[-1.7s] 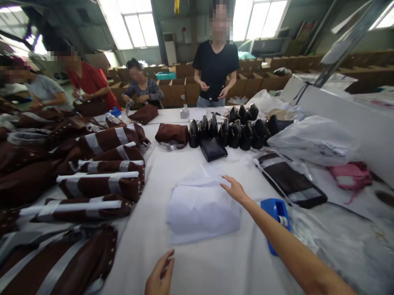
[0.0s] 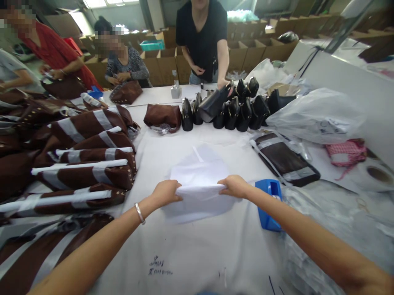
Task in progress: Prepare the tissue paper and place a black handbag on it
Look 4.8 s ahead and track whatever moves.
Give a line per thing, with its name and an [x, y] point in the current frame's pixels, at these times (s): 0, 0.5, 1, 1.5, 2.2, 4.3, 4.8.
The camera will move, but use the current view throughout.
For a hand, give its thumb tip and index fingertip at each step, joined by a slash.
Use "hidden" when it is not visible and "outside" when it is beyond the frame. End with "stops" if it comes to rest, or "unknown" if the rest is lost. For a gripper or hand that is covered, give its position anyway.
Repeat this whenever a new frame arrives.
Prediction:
stack of white tissue paper: [198, 197] [207, 222] [204, 250] [198, 266] [208, 249] stops
loose white tissue sheet: [199, 161] [199, 161] [199, 161] [199, 161] [202, 163] [226, 159] [226, 159]
left hand: [181, 197]/[179, 191] [176, 243]/[179, 243] outside/[190, 278] [166, 257]/[162, 241] [191, 200]/[180, 182] [187, 222]/[184, 209] [188, 222]/[187, 209]
right hand: [220, 192]/[221, 188] [236, 233]/[223, 226] [243, 282]/[222, 266] [234, 248]/[231, 231] [222, 176]/[219, 176] [251, 189]/[257, 183] [247, 212]/[243, 200]

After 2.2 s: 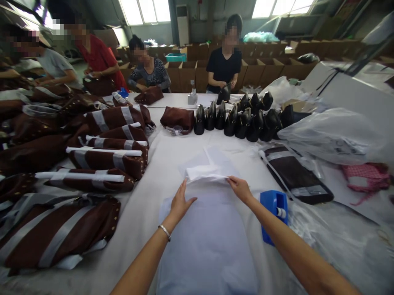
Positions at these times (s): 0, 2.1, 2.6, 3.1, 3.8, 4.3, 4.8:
stack of white tissue paper: [206, 246] [206, 246] [206, 246] [206, 247] outside outside [205, 267]
loose white tissue sheet: [208, 167] [232, 165] stops
left hand: [194, 198]/[186, 179] [188, 220]/[186, 207] [189, 219]/[189, 206] [192, 228]/[192, 223] outside outside outside
right hand: [227, 180]/[224, 180] [255, 196]/[262, 192] [249, 218]/[245, 205] [221, 225]/[211, 206] outside outside outside

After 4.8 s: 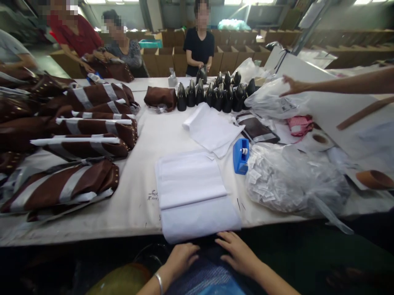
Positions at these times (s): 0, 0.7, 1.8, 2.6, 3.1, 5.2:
stack of white tissue paper: [195, 194] [194, 194] [190, 192] [194, 203] [196, 194] [198, 212]
left hand: [197, 256]/[201, 247] [189, 168]/[186, 154] [181, 231]/[196, 225] [190, 259]/[199, 253] [201, 238]/[202, 241] unknown
right hand: [226, 256]/[215, 241] [203, 160]/[202, 154] [231, 213]/[222, 212] [231, 254]/[219, 250] [213, 181]/[209, 176] outside

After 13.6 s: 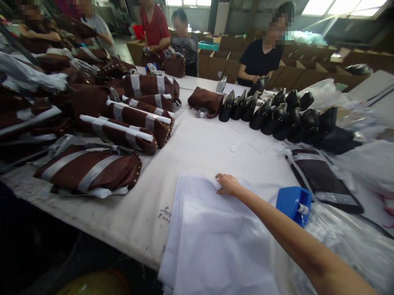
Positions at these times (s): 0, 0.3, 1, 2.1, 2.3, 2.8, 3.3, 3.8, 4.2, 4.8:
stack of white tissue paper: [215, 242] [219, 240] [223, 200] [217, 184] [216, 188] [216, 186] [216, 187] [214, 188] [214, 189] [217, 189]
right hand: [218, 193]/[218, 187] [222, 190]/[222, 188] [227, 147]/[231, 137] [237, 240]/[235, 222] [243, 234]/[237, 222] [255, 231]/[257, 217] [259, 218]/[263, 214] [250, 219]/[253, 216] [253, 230]/[250, 239] [253, 250]/[260, 241]

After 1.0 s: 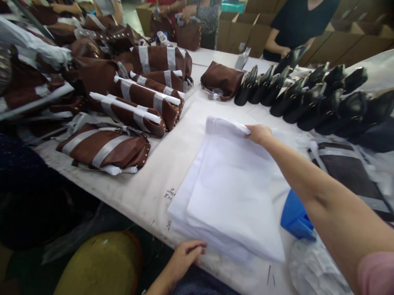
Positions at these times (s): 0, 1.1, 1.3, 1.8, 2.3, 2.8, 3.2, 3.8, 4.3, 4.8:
stack of white tissue paper: [229, 188] [224, 173] [223, 176] [223, 174] [223, 175] [220, 176] [221, 177] [223, 178] [219, 182] [220, 182]
left hand: [202, 246]/[204, 242] [197, 200]/[203, 189] [198, 191]/[203, 189] [195, 179]/[191, 167] [208, 182]/[213, 179] [211, 181]/[214, 179] [207, 185]/[213, 183] [200, 193]/[211, 193] [196, 209]/[205, 203] [193, 185]/[192, 171]
right hand: [240, 134]/[246, 124] [238, 228]/[239, 211] [245, 223]/[240, 212] [259, 223]/[263, 210] [266, 211]/[270, 207] [256, 211]/[259, 208] [257, 222]/[252, 229] [254, 239]/[263, 233] [230, 222]/[240, 213] [238, 218]/[249, 210]

